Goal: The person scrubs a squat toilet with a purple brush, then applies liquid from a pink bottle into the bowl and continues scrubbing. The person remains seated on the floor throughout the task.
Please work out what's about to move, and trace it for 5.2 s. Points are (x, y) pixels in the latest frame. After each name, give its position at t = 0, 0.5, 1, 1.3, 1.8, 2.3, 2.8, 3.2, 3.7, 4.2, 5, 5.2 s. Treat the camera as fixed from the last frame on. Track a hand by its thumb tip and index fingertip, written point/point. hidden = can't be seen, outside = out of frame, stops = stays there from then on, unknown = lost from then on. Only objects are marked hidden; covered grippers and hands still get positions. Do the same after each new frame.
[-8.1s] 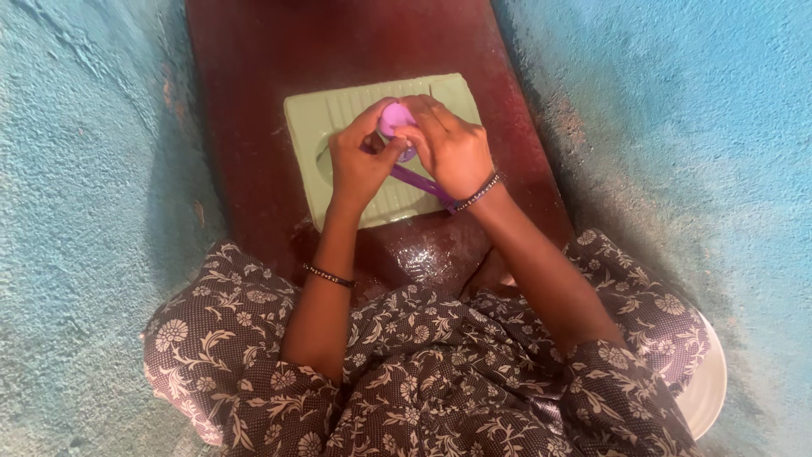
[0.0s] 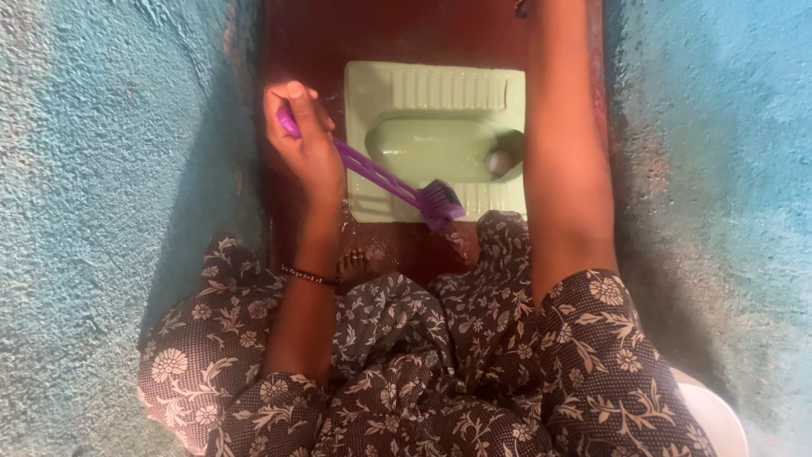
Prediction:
purple toilet brush: (372, 171) (380, 184) (403, 186) (408, 195) (409, 197) (407, 194) (408, 195) (407, 195) (406, 197) (407, 196) (403, 190) (401, 191)
pink flip-cap bottle: hidden hidden outside (556, 9) (545, 26) (549, 22) (537, 29) (529, 34) (532, 46) (515, 77) (505, 61) (487, 56)
left hand: (293, 85)/(309, 99) (310, 94)/(322, 108) (372, 114)/(374, 125) (381, 123)/(382, 134) (380, 123)/(383, 137) (375, 121)/(381, 136) (377, 121)/(383, 136) (377, 122)/(382, 136) (374, 123)/(382, 137) (372, 123)/(380, 140) (364, 119)/(373, 133) (362, 118)/(371, 132)

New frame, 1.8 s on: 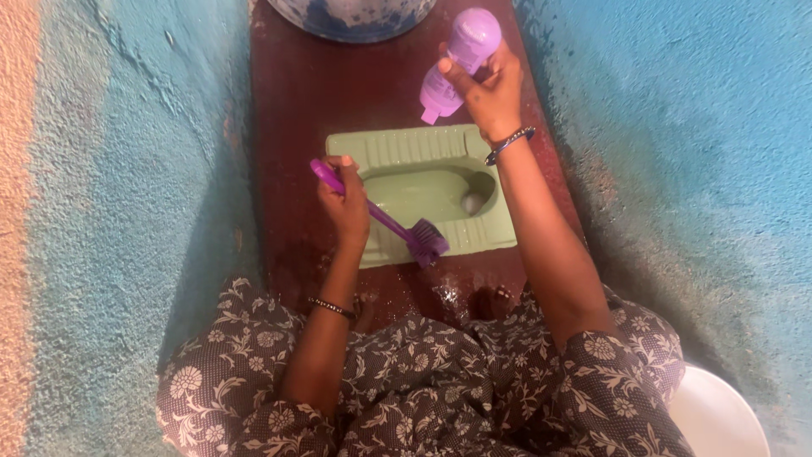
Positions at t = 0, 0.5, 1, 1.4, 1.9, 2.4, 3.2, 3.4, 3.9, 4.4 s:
pink flip-cap bottle: (458, 65) (459, 60) (452, 67) (447, 72) (452, 80) (443, 103) (431, 92) (416, 90) (430, 87) (444, 89)
left hand: (347, 159)/(352, 170) (343, 157)/(350, 169) (344, 157)/(351, 169) (344, 157)/(351, 169) (342, 158)/(350, 170) (340, 159)/(350, 172) (334, 157)/(344, 168) stops
right hand: (442, 63)/(458, 35) (442, 61)/(454, 36) (435, 67)/(447, 40) (429, 67)/(446, 38) (436, 59)/(454, 22) (425, 62)/(432, 60) (428, 38)/(427, 63) (419, 36)/(420, 62) (435, 29)/(435, 42) (456, 33)/(460, 39)

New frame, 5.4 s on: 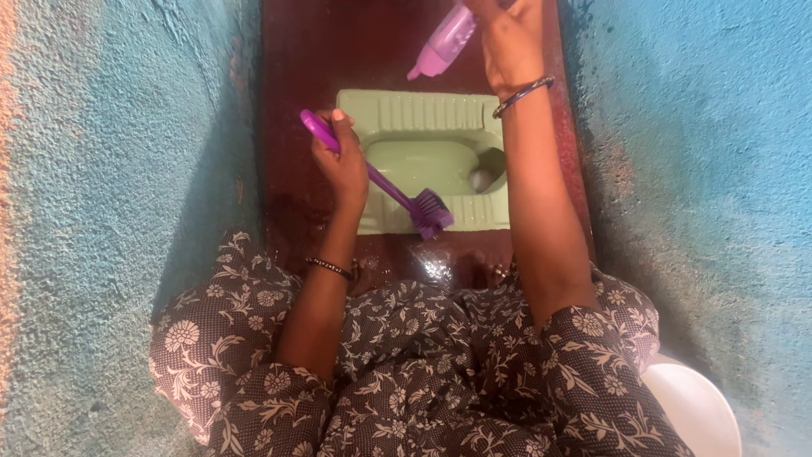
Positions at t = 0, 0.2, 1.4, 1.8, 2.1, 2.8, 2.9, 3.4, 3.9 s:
purple toilet brush: (378, 179) (379, 179) (377, 178) (391, 176) (391, 176) (402, 182) stops
pink flip-cap bottle: (458, 27) (461, 35) (489, 37) (452, 59) (427, 84) (425, 84) (430, 79) stops
left hand: (338, 113)/(348, 123) (339, 114)/(349, 124) (336, 110)/(347, 122) (380, 112)/(381, 115) (397, 116)/(386, 117) (423, 140)/(402, 109) (424, 143)/(404, 109) (431, 146)/(408, 110) (430, 145)/(408, 115)
right hand: outside outside (523, 5)/outside (473, 29)/(468, 30) (444, 56)/(448, 47) (417, 39)/(435, 25) (420, 35)/(439, 20) (452, 1)/(440, 10) (468, 9)/(441, 25)

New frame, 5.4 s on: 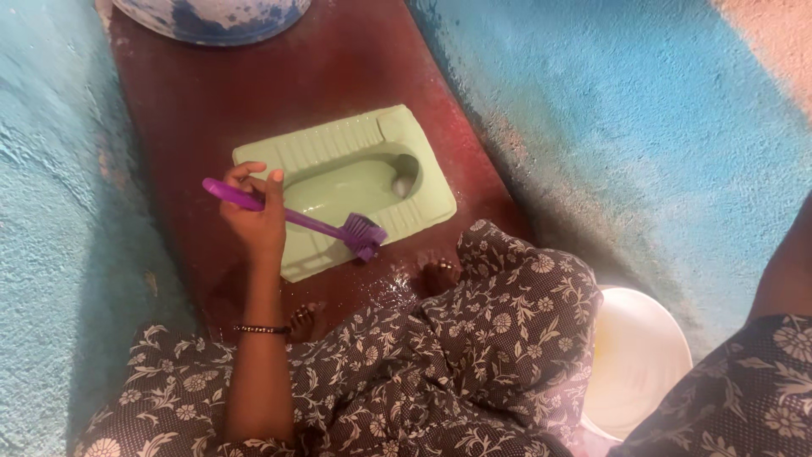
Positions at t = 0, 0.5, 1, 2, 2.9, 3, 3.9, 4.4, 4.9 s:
purple toilet brush: (299, 220) (302, 218) (296, 220) (306, 210) (257, 236) (258, 235) (236, 202) (239, 186) (233, 190)
left hand: (280, 174)/(262, 169) (280, 172)/(263, 171) (273, 172)/(260, 172) (223, 183)/(243, 203) (199, 194)/(215, 224) (195, 201)/(219, 225) (194, 202)/(216, 218) (190, 207)/(218, 221) (161, 212)/(191, 229)
right hand: (659, 1)/(683, 6) outside (457, 43)/(469, 4) (320, 212)/(319, 207) (255, 248)/(251, 226) (258, 247)/(255, 228) (231, 204)/(228, 193) (231, 196)/(231, 183) (225, 192)/(229, 186)

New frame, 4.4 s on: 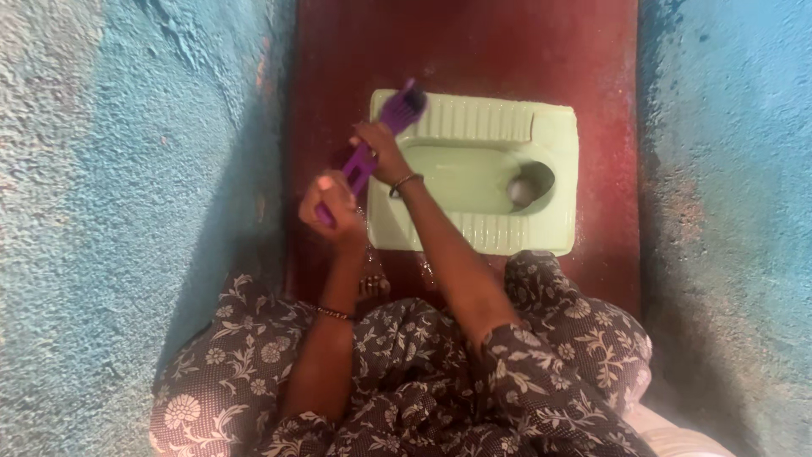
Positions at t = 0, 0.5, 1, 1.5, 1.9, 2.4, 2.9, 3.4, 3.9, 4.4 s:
purple toilet brush: (368, 154) (361, 155) (404, 150) (360, 161) (408, 157) (418, 154) (371, 160) (405, 152) (413, 156) (368, 157)
left hand: (326, 177)/(345, 196) (299, 176)/(320, 200) (320, 176)/(348, 195) (264, 192)/(298, 211) (338, 168)/(356, 197) (363, 167)/(376, 186) (364, 172)/(359, 204) (370, 170)/(372, 198) (353, 171)/(367, 193) (336, 174)/(339, 207)
right hand: (350, 151)/(353, 137) (344, 143)/(349, 137) (395, 144)/(401, 144) (349, 153)/(354, 149) (397, 149)/(404, 150) (408, 158)/(410, 150) (351, 167)/(360, 155) (384, 157)/(394, 147) (401, 156)/(405, 150) (357, 159)/(359, 146)

